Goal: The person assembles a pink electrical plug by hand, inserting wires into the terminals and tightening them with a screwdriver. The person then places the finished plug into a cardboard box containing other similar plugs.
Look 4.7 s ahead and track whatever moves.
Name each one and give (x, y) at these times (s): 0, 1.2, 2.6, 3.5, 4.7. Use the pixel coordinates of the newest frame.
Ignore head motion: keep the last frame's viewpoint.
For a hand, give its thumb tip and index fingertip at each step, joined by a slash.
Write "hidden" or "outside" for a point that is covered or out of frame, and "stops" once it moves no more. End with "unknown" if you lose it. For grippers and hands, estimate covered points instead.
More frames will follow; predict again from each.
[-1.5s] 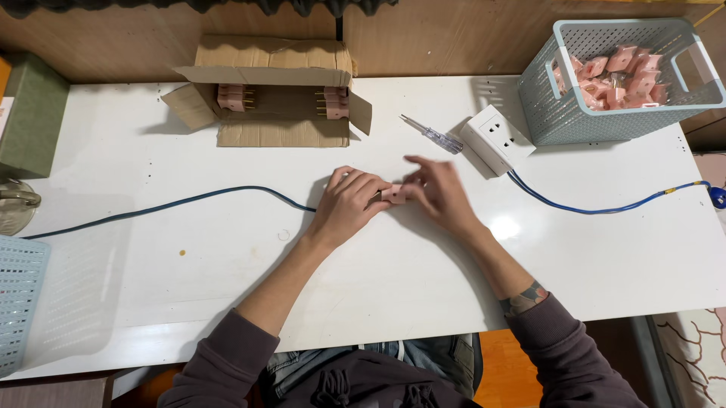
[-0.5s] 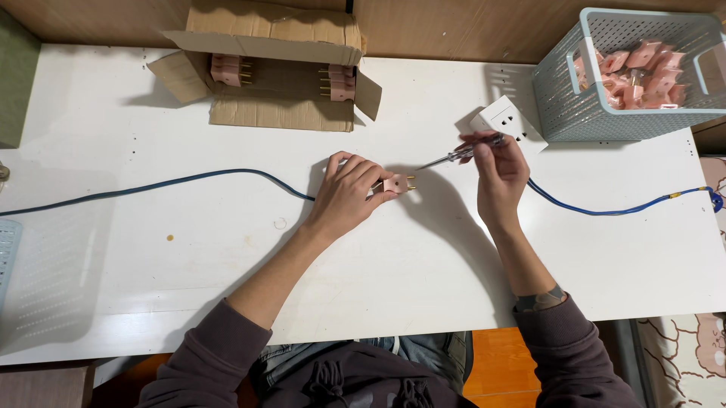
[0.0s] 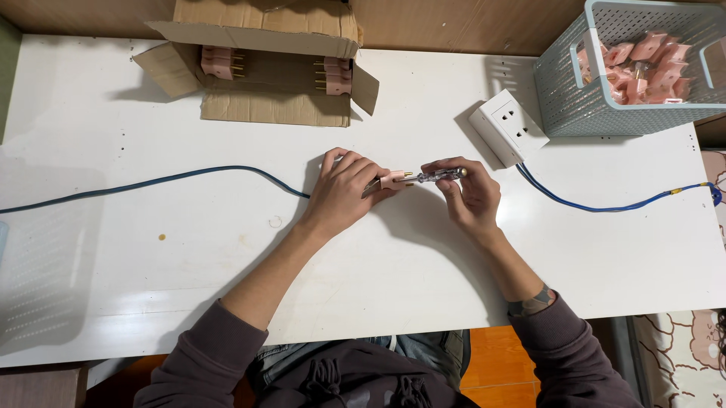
clear-handled screwdriver: (431, 176) (426, 172) (424, 139) (432, 132) (457, 149)
left hand: (394, 192)/(385, 175) (392, 194)/(387, 178) (406, 178)/(393, 166) (404, 181)/(392, 167) (400, 183)/(392, 164)
right hand: (437, 180)/(440, 166) (427, 185)/(447, 165) (422, 142)/(409, 131) (423, 153)/(412, 135) (430, 151)/(408, 138)

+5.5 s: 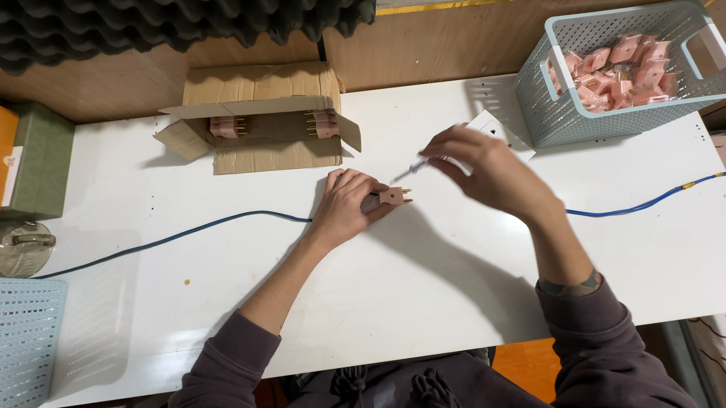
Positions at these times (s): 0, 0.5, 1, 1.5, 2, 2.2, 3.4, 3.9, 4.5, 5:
pink electrical plug body: (391, 196) (389, 185) (389, 187) (386, 190) (394, 192) (396, 197) (371, 170) (392, 196) stops
left hand: (393, 207)/(385, 191) (388, 198)/(380, 181) (387, 198)/(381, 181) (384, 199)/(378, 188) (389, 202)/(389, 189) (388, 206)/(391, 194) (371, 182)/(363, 161) (389, 203)/(387, 188) (386, 208)/(389, 176) (384, 202)/(388, 175)
right hand: (429, 164)/(422, 157) (445, 165)/(439, 153) (426, 185)/(426, 169) (396, 189)/(390, 168) (399, 197)/(394, 187) (401, 206)/(395, 194) (381, 189)/(384, 186) (403, 200)/(401, 174) (393, 212)/(394, 191) (386, 208)/(394, 177)

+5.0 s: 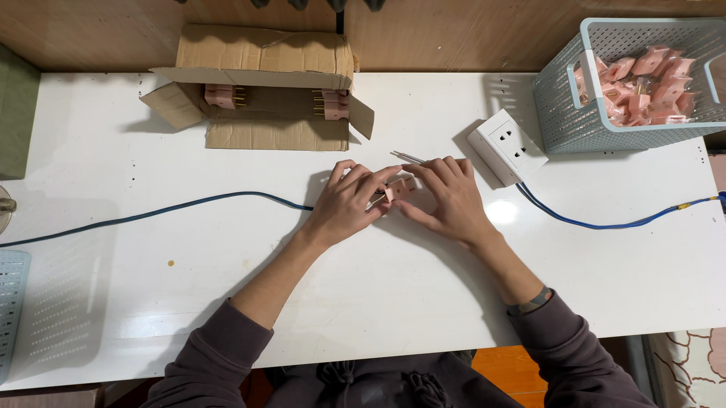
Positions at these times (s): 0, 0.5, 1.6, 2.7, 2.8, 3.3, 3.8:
pink electrical plug body: (396, 192) (391, 195) (396, 206) (400, 204) stops
pink plug cover: hidden hidden (401, 192) (413, 177) stops
left hand: (390, 196)/(400, 169) (388, 200)/(403, 176) (391, 201)/(390, 197) (389, 195)/(391, 196) (388, 193)/(389, 194) (391, 200)/(395, 201) (398, 208)/(398, 196)
right hand: (393, 203)/(405, 171) (390, 204)/(399, 189) (397, 208)/(405, 197) (407, 214)/(405, 185) (408, 209)/(407, 194) (409, 211)/(411, 197) (410, 216)/(417, 211)

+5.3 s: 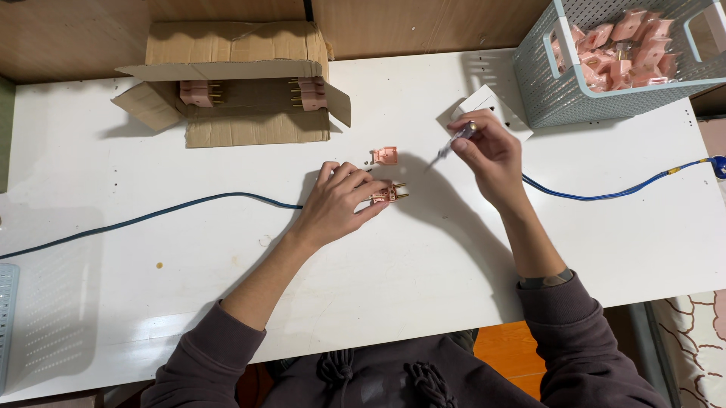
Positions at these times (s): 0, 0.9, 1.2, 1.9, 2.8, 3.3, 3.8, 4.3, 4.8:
clear-handled screwdriver: (450, 145) (417, 173) (417, 173) (410, 178) stops
right hand: (452, 139)/(452, 126) (419, 175)/(415, 163) (419, 176)/(414, 162) (425, 170)/(412, 159) (419, 178)/(411, 161) (426, 172)/(412, 159) (418, 176)/(413, 164) (417, 189)/(412, 169) (426, 178)/(414, 165)

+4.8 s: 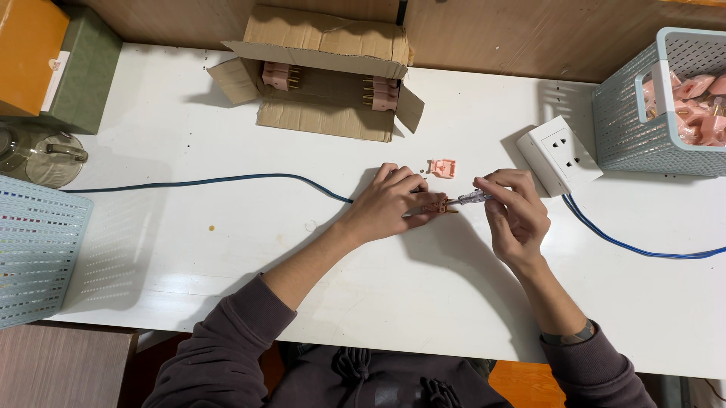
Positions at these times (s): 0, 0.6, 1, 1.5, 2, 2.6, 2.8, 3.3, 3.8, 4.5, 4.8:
clear-handled screwdriver: (470, 197) (475, 196) (475, 195) (499, 147) (478, 153) stops
small pink plug insert: hidden hidden hidden hidden hidden hidden hidden (443, 204) (450, 202) (474, 172) (474, 172)
left hand: (437, 217)/(436, 202) (437, 218)/(438, 203) (436, 216)/(437, 202) (436, 212)/(441, 192) (435, 213)/(438, 196) (434, 213)/(439, 188) (432, 213)/(439, 185) (431, 212)/(437, 187) (433, 211)/(438, 188) stops
right hand: (487, 197)/(477, 182) (488, 199)/(478, 178) (473, 198)/(475, 179) (510, 158)/(518, 146) (487, 173)/(493, 161) (468, 186)/(471, 169) (444, 212)/(447, 188) (441, 216)/(441, 194) (446, 208)/(449, 190) (486, 176)/(492, 156) (496, 170)/(503, 164)

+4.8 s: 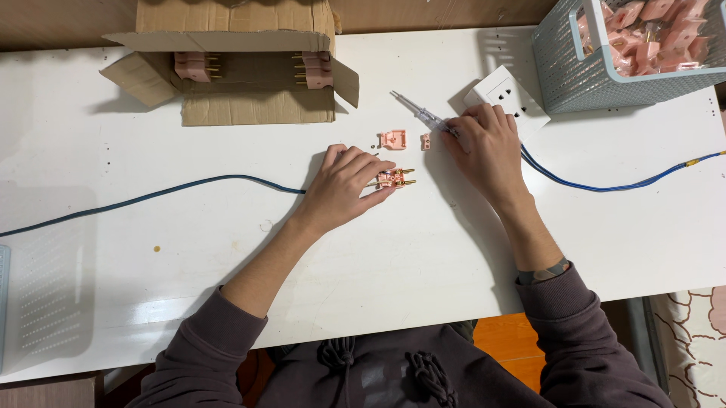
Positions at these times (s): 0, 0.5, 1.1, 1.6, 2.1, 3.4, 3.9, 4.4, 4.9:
clear-handled screwdriver: (425, 116) (446, 144) (426, 156) (423, 158) (422, 161) (415, 162) stops
right hand: (447, 132)/(454, 125) (461, 138)/(461, 124) (440, 155)/(438, 140) (437, 159)/(436, 145) (434, 164)/(434, 150) (428, 159)/(422, 142) (432, 166)/(418, 146) (434, 163)/(421, 141) (426, 166)/(423, 143)

